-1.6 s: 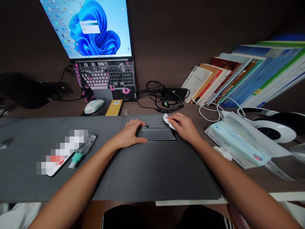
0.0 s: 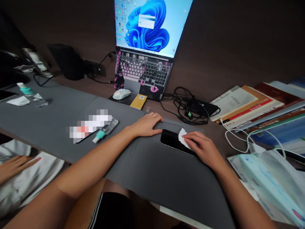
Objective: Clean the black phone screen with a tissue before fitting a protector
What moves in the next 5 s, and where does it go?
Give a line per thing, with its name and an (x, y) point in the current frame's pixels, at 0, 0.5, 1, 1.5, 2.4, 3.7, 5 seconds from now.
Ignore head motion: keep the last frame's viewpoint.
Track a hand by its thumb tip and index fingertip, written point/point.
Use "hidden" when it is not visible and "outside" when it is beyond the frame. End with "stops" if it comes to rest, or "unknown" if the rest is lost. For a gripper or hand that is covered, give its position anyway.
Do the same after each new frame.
white tissue: (183, 137) (174, 135) (171, 142) (186, 142) (172, 144) (168, 135) (208, 133)
left hand: (161, 130)/(163, 122) (158, 119)/(162, 119) (159, 120)/(164, 123) (160, 120)/(165, 123) (161, 121)/(165, 124) (160, 123)/(164, 117) (162, 130)/(163, 119)
right hand: (186, 139)/(182, 139) (179, 144)/(172, 139) (179, 154)/(169, 147) (180, 166)/(177, 140) (167, 172)/(164, 143) (159, 161)/(160, 133) (209, 137)/(201, 131)

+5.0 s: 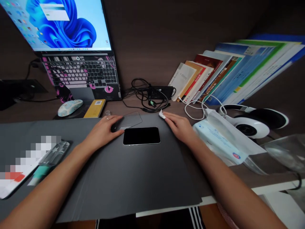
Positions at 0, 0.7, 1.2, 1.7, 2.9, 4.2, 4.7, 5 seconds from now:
clear screen protector: (130, 120) (124, 108) (131, 136) (134, 138) (140, 131) (143, 134) stops
left hand: (124, 129)/(123, 117) (124, 123)/(119, 110) (139, 155)/(135, 118) (129, 154)/(131, 121) (123, 139)/(128, 121) (126, 143)/(129, 127) stops
right hand: (165, 118)/(159, 115) (162, 119)/(157, 111) (139, 163)/(134, 130) (146, 159)/(139, 126) (151, 141)/(145, 121) (152, 142)/(145, 129) (151, 144)/(145, 129) (153, 148)/(146, 127)

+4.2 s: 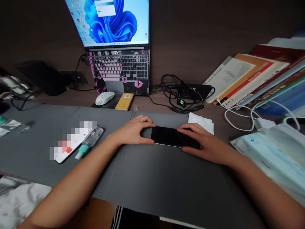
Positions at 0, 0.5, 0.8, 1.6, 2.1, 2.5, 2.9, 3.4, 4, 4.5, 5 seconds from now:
white tissue: (201, 123) (201, 123) (201, 123) (201, 123) (201, 123) (201, 123) (197, 124) (200, 122) (186, 132) (180, 137) (179, 139)
clear screen protector: (173, 137) (174, 136) (175, 138) (173, 136) (166, 136) stops
right hand: (183, 148)/(175, 131) (182, 150)/(175, 131) (184, 154)/(176, 129) (183, 153)/(177, 139) (167, 157)/(161, 137) (168, 152)/(164, 136) (193, 160)/(187, 141) (196, 125)/(195, 118) (190, 139)/(187, 138) (183, 147)/(180, 144) (178, 161)/(175, 143)

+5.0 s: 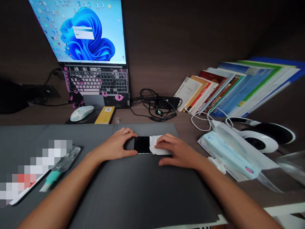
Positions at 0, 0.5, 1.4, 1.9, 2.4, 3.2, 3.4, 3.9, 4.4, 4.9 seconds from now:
white tissue: (158, 145) (160, 142) (154, 144) (160, 144) (155, 144) (162, 144) (153, 145) (143, 137) (145, 143) (146, 138)
right hand: (158, 166)/(155, 150) (156, 162)/(154, 148) (156, 161)/(152, 150) (159, 150)/(160, 153) (159, 149)/(154, 149) (161, 148)/(159, 150) (151, 147)/(153, 150) (140, 141)/(143, 144) (142, 141)/(144, 144) (145, 136)/(147, 140)

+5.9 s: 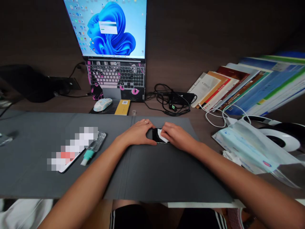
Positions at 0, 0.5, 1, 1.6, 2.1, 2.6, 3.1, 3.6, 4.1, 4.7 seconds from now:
white tissue: (163, 135) (166, 135) (172, 134) (169, 132) (155, 133) (163, 138) (178, 136) (163, 140) (164, 134) (162, 132)
left hand: (156, 144)/(155, 130) (156, 143)/(155, 129) (156, 143)/(155, 129) (156, 143)/(158, 119) (156, 144)/(157, 124) (157, 144)/(160, 123) (156, 143)/(159, 126) (156, 143)/(158, 122) (161, 142)/(163, 125) (158, 130)/(164, 128)
right hand: (160, 133)/(161, 137) (163, 133)/(166, 137) (169, 132)/(172, 136) (166, 130)/(169, 134) (156, 132)/(157, 134) (163, 136)/(165, 138) (176, 135)/(178, 137) (162, 138)/(164, 140) (165, 140)/(161, 140) (180, 119)/(171, 123)

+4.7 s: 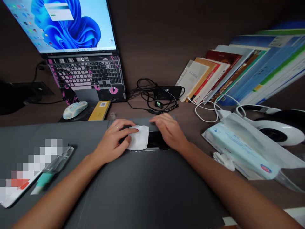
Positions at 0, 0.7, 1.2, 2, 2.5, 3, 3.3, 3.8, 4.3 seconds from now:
white tissue: (138, 138) (160, 141) (150, 135) (151, 139) (145, 134) (144, 135) (148, 137) (141, 135) (134, 135)
left hand: (132, 136)/(141, 132) (170, 173)/(170, 142) (163, 162)/(164, 138) (161, 163)/(163, 141) (158, 156)/(158, 135) (157, 157)/(159, 137) (158, 159)/(160, 139) (157, 158)/(155, 134) (158, 161)/(146, 134)
right hand: (156, 120)/(150, 125) (175, 105)/(158, 117) (172, 106)/(157, 118) (170, 106)/(157, 118) (159, 112)/(157, 119) stops

